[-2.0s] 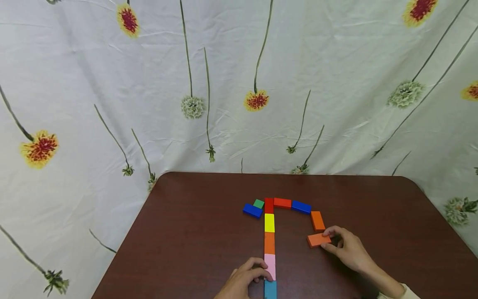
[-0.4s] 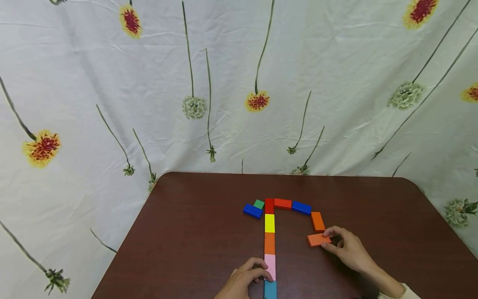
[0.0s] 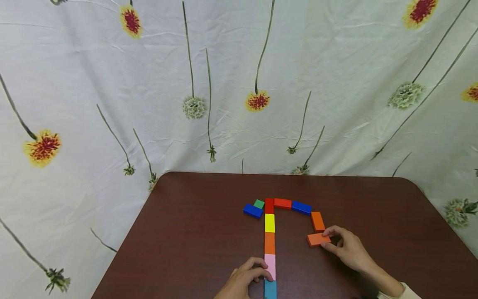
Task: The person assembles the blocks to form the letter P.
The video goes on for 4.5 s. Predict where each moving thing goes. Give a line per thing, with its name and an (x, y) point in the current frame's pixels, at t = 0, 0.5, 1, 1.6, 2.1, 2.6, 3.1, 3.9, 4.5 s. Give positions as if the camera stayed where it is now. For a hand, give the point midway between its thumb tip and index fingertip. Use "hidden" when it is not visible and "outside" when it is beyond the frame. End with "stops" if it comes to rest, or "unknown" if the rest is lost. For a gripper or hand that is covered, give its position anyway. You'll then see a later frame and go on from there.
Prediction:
right hand: (313, 239) (312, 239) (314, 237) (301, 226) (275, 206) (250, 204) (247, 210) (247, 212) (241, 213)

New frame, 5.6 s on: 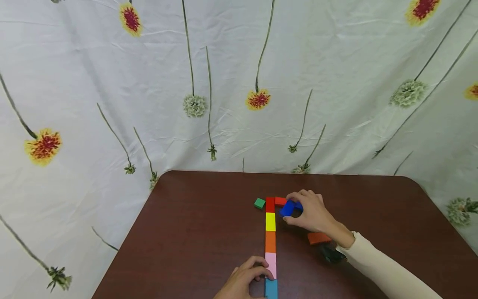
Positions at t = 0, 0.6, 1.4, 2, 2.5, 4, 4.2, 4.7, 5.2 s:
blue rectangular block: (288, 209) (296, 234) (294, 236) (296, 237) (293, 238) (297, 237) stops
right hand: (275, 209) (283, 234) (285, 232) (287, 234) (283, 237) (284, 237) (290, 238) (298, 238) (298, 239)

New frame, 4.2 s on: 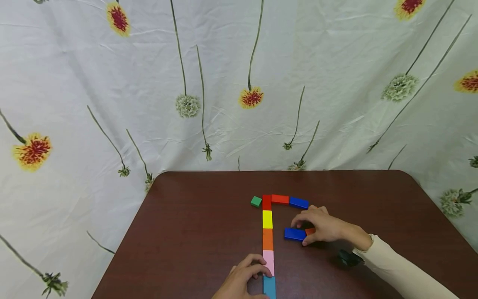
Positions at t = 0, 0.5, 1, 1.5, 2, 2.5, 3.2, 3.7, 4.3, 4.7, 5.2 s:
right hand: (286, 235) (295, 235) (295, 236) (292, 236) (293, 237) (291, 231) (275, 213) (260, 204) (250, 199) (249, 199) (246, 203)

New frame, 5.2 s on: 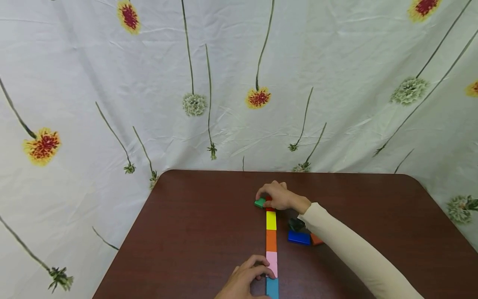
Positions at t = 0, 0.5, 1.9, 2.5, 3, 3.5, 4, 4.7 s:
small green block: (260, 203) (259, 202) (284, 223) (283, 228) (283, 231) stops
right hand: (250, 203) (249, 203) (276, 224) (275, 228) (275, 232) (274, 235) (274, 235) (278, 236)

